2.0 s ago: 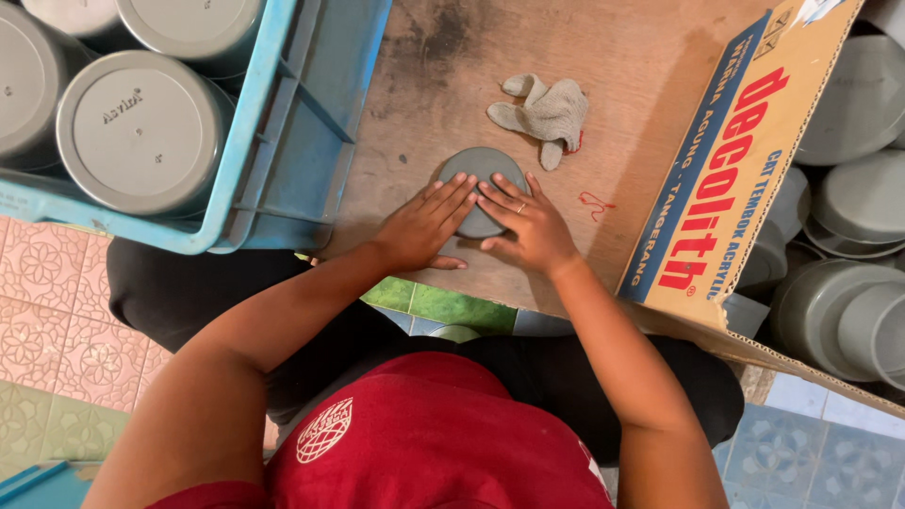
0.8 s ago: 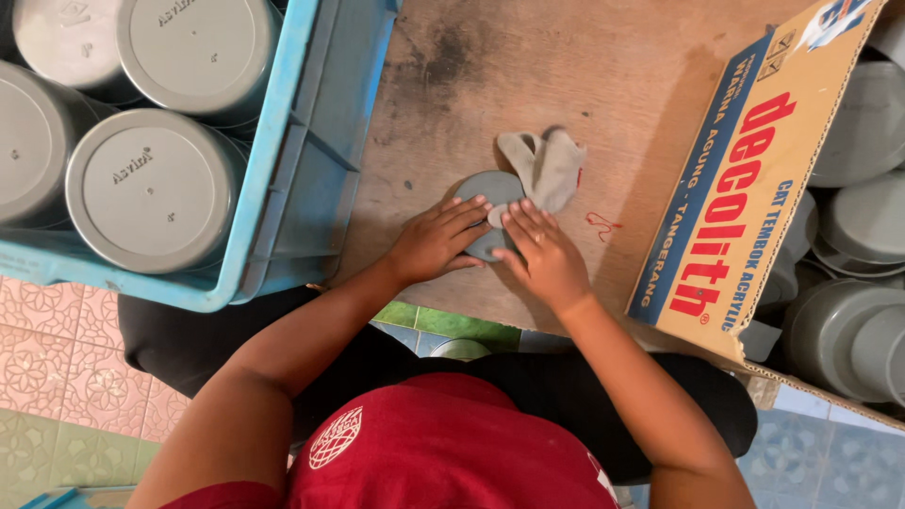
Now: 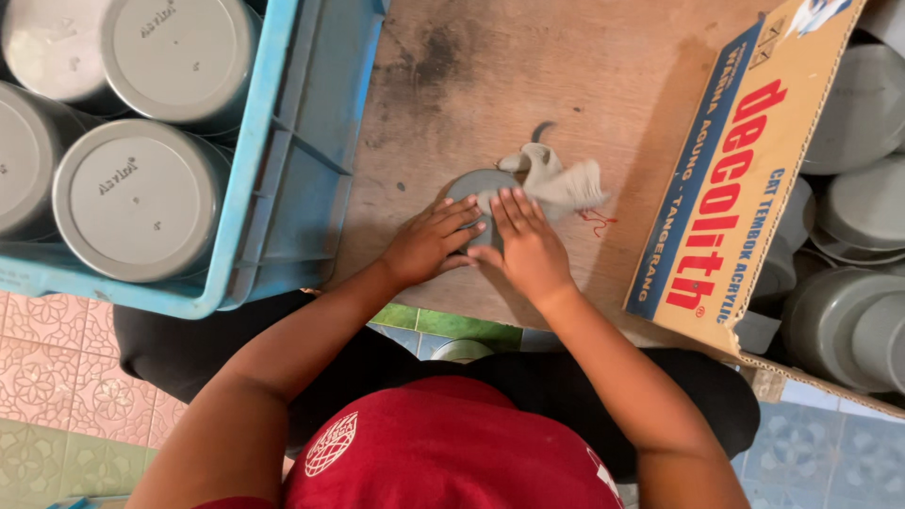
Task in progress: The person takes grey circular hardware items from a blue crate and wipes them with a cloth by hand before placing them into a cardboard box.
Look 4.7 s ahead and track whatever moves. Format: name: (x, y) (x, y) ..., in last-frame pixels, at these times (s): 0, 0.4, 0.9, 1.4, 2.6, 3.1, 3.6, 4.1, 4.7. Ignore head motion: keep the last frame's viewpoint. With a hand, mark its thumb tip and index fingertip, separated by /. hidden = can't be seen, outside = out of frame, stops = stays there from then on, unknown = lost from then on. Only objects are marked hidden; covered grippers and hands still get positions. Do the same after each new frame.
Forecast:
left hand: (476, 264)/(483, 228) (487, 272)/(489, 215) (497, 262)/(468, 178) (500, 264)/(470, 176) (495, 263)/(472, 176) (499, 264)/(471, 177) (496, 261)/(472, 177) (492, 264)/(475, 178) (486, 264)/(490, 179)
right hand: (467, 252)/(492, 198) (474, 253)/(493, 201) (467, 233)/(493, 179) (469, 233)/(491, 183) (474, 230)/(500, 182) (471, 227)/(507, 181) (465, 229)/(495, 175) (471, 236)/(499, 187) (466, 253)/(495, 200)

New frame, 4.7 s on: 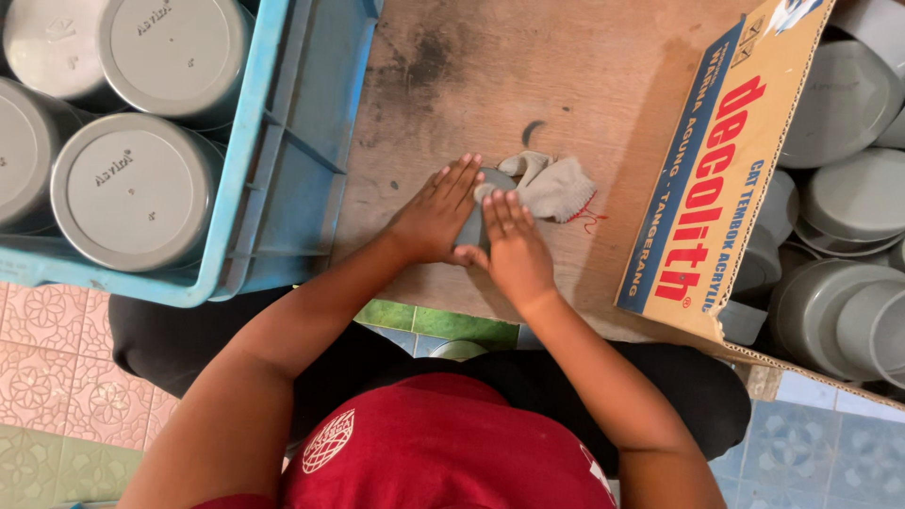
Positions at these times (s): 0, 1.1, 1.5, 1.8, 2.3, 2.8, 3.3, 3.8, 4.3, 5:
off-white knit glove used as a cloth: (553, 187) (545, 209) (545, 205) (551, 189) (545, 196) (548, 192) (543, 189) (550, 181) (545, 177) (540, 183)
left hand: (477, 261)/(480, 177) (480, 264)/(464, 169) (482, 264)/(464, 168) (485, 267)/(466, 168) (486, 263)/(469, 169) (477, 269)/(480, 174) (469, 267)/(480, 167) (477, 258)/(471, 162) (475, 255)/(456, 157) (473, 263)/(456, 156)
right hand: (457, 250)/(485, 198) (473, 280)/(481, 242) (474, 286)/(481, 243) (478, 233)/(487, 197) (480, 255)/(477, 228) (484, 264)/(483, 230) (481, 249)/(481, 223) (470, 222)/(491, 173) (450, 219)/(476, 164) (452, 232)/(470, 184)

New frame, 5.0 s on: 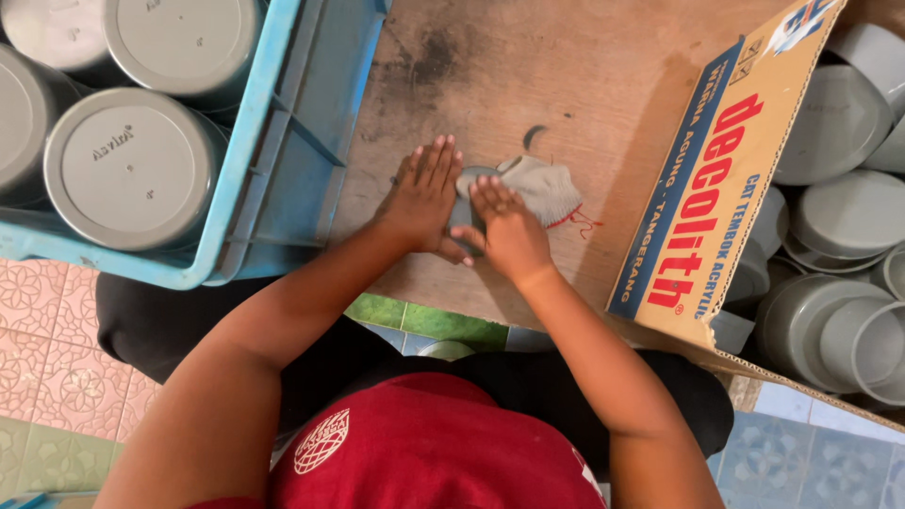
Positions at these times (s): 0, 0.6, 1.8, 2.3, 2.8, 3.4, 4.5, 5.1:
left hand: (470, 264)/(458, 156) (472, 262)/(455, 157) (460, 272)/(481, 162) (468, 267)/(473, 161) (470, 270)/(455, 173) stops
right hand: (451, 232)/(470, 185) (454, 200)/(475, 160) (469, 265)/(474, 218) (463, 255)/(469, 213) (466, 238)/(473, 197) (465, 220)/(476, 177) (449, 221)/(467, 172) (457, 259)/(461, 215)

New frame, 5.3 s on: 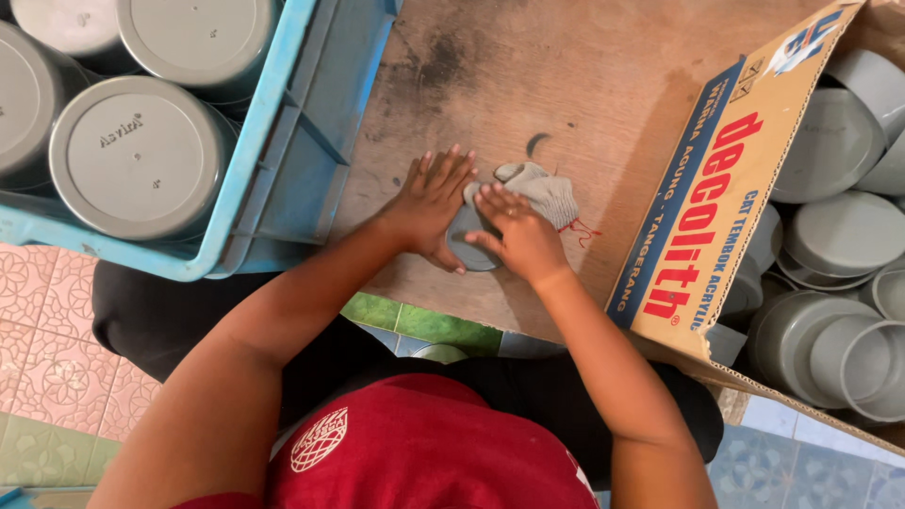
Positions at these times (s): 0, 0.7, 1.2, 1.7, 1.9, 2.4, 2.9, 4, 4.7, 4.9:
left hand: (466, 277)/(472, 173) (473, 272)/(451, 170) (471, 272)/(453, 172) (465, 271)/(464, 172) (460, 271)/(470, 165) (461, 268)/(450, 168) (456, 267)/(453, 168) (462, 264)/(462, 164) (471, 263)/(467, 174) (461, 256)/(466, 162)
right hand: (466, 239)/(473, 197) (452, 230)/(466, 187) (451, 232)/(462, 193) (454, 217)/(474, 175) (461, 255)/(474, 213) (451, 237)/(465, 192) (446, 237)/(461, 195) (464, 251)/(468, 216) (466, 243)/(476, 202) (456, 205)/(472, 166)

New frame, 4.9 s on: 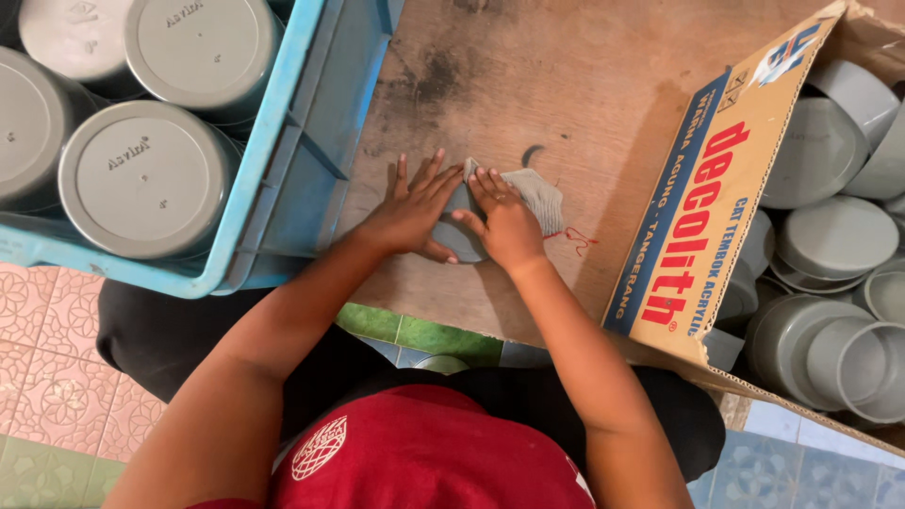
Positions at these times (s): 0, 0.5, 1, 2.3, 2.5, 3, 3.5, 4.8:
off-white knit glove used as a cloth: (530, 198) (518, 188) (517, 187) (540, 198) (538, 198) (535, 192) (502, 171) (506, 173)
left hand: (460, 266)/(463, 173) (475, 263)/(437, 175) (475, 270)/(438, 176) (475, 267)/(445, 173) stops
right hand: (454, 216)/(468, 177) (436, 219)/(449, 175) (438, 212)/(448, 172) (472, 245)/(485, 204) (467, 236)/(480, 195) (469, 232)/(480, 193) (427, 236)/(442, 207) (429, 223)/(441, 203)

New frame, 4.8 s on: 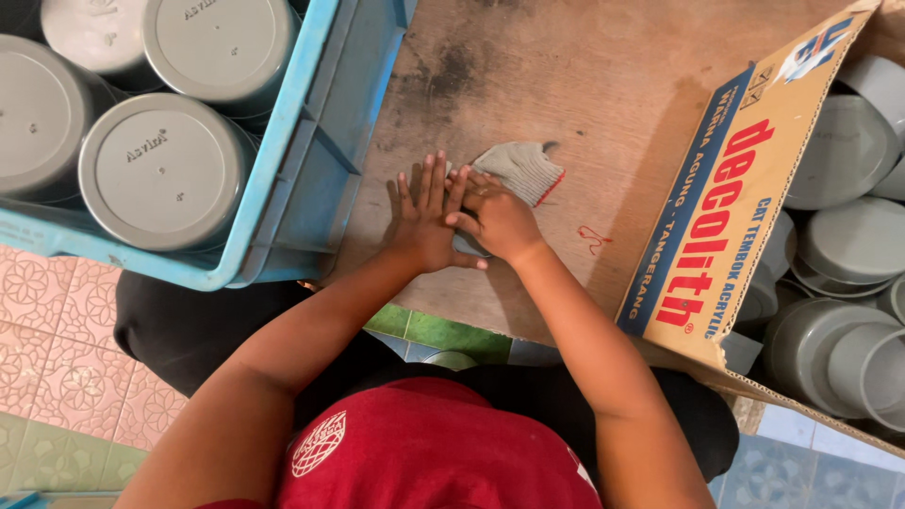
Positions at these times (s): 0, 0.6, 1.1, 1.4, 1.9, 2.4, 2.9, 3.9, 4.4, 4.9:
grey round plastic cap: (467, 218) (483, 217) (481, 201) (482, 209) (483, 212) (487, 211) (487, 212) (483, 206) (484, 203) (485, 198)
off-white knit glove used as a cloth: (520, 170) (558, 211) (552, 216) (558, 211) (554, 196) (561, 209) (560, 211) (553, 210) (558, 208) (560, 204)
left hand: (487, 268)/(463, 167) (459, 267)/(504, 174) (476, 251)/(474, 158) (495, 255)/(459, 175) (479, 267)/(492, 162) (485, 261)/(490, 164) (490, 261)/(487, 166) (463, 266)/(493, 160) (475, 257)/(493, 158) (494, 245)/(472, 157)
right hand: (441, 219)/(453, 199) (482, 257)/(501, 215) (464, 264)/(483, 216) (479, 244)/(496, 203) (479, 208)/(497, 169) (489, 249)/(507, 200) (483, 251)/(502, 204) (473, 251)/(492, 205) (478, 243)/(500, 199) (482, 236)/(503, 192)

